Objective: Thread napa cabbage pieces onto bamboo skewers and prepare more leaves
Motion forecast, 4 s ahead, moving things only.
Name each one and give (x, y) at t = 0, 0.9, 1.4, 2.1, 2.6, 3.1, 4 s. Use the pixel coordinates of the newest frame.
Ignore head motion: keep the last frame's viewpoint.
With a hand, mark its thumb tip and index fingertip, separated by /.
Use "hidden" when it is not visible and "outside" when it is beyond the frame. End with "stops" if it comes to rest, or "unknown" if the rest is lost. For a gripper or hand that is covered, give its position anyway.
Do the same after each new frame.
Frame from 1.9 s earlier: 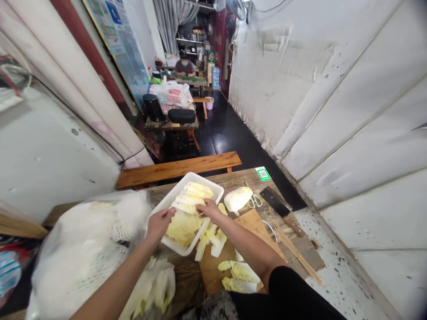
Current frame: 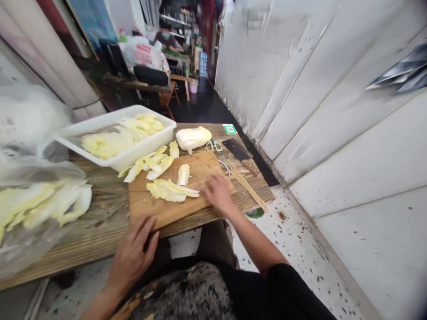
short napa cabbage piece: (183, 174) (183, 174) (185, 172) (170, 177) (133, 227) (141, 223) (148, 223)
bamboo skewer: hidden hidden (223, 188) (213, 191) (177, 229) (181, 237) (184, 238)
left hand: (155, 234)/(154, 215) (190, 193)/(198, 190) (180, 174)/(190, 177) (173, 167)/(175, 163) (122, 234)/(133, 215) (117, 250)/(134, 221) (125, 252)/(143, 224)
right hand: (202, 187)/(206, 179) (217, 199)/(220, 195) (224, 195)/(220, 190) (223, 204)/(214, 194) (207, 232)/(186, 217) (211, 247)/(191, 226) (215, 247)/(194, 228)

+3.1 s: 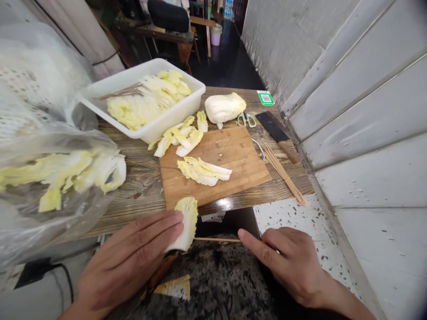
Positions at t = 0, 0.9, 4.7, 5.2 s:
short napa cabbage piece: (186, 223) (193, 224) hidden (201, 236)
bamboo skewer: (227, 240) (231, 241) (262, 254) (263, 257)
left hand: (163, 247)/(182, 227) (171, 250)/(192, 232) unknown
right hand: (262, 258)/(240, 231) (267, 258)/(243, 234) (243, 264)/(227, 244) (244, 269)/(225, 246)

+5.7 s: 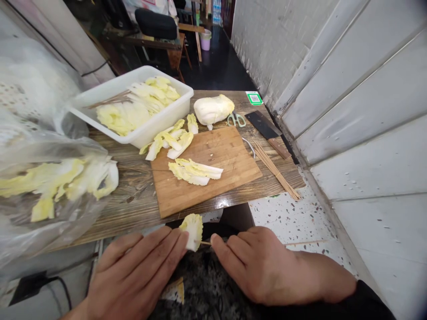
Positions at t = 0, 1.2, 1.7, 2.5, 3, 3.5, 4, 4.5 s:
short napa cabbage piece: (192, 231) hidden (193, 243) (195, 231) (202, 231) (223, 218) (240, 208) (254, 199)
long napa cabbage piece: (193, 170) (193, 170) (193, 170) (193, 170) (193, 170) (193, 170) (193, 170) (179, 165)
bamboo skewer: (247, 244) (243, 245) (241, 245) (245, 243) (245, 240) (218, 233) (226, 221) (271, 202)
right hand: (229, 256)/(212, 239) (220, 260)/(210, 248) (214, 257)/(209, 254) (236, 253)/(223, 246) (221, 258)/(214, 251) (227, 250)/(218, 244) (232, 228)/(223, 235) (265, 207)/(259, 194)

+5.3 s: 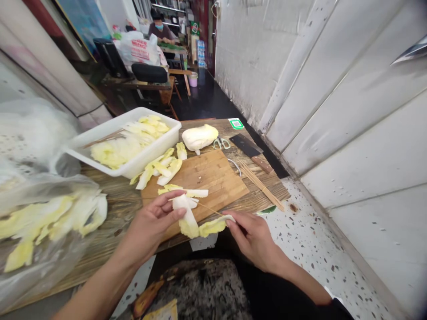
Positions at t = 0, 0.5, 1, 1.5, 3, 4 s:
short napa cabbage piece: (215, 226) (213, 224) (216, 223) (216, 222) (220, 219) (225, 218)
long napa cabbage piece: (185, 216) (178, 212) (185, 210) (181, 216) (186, 199) (195, 197)
left hand: (188, 208)/(185, 195) (176, 198)/(169, 190) (183, 212)/(184, 197) (178, 219)/(181, 200) (173, 210)/(188, 189) (183, 200)/(205, 192)
right hand: (229, 224)/(220, 218) (224, 223)/(216, 221) (227, 225)/(219, 225) (226, 223)/(219, 225) (230, 219)/(225, 222) (235, 218)/(229, 219)

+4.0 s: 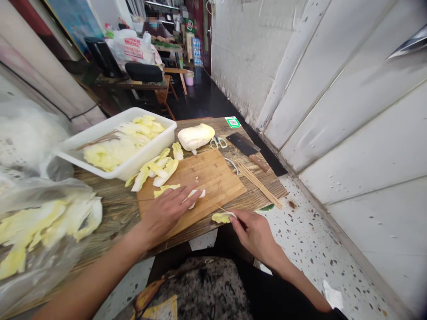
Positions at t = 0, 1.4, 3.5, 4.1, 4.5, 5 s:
short napa cabbage piece: (222, 217) (209, 252) (208, 255) (209, 249) (214, 249) (215, 247)
long napa cabbage piece: (191, 196) (157, 266) hidden (171, 262) (178, 252) (181, 248)
bamboo skewer: (236, 219) (203, 268) (207, 265) (208, 261) (211, 262) (213, 260)
left hand: (180, 201)/(201, 192) (130, 289)/(156, 273) unknown
right hand: (232, 217)/(226, 218) (237, 274)/(211, 249) (234, 274)/(213, 250) (232, 272)/(212, 249) (236, 278)/(214, 252) (234, 278)/(214, 252)

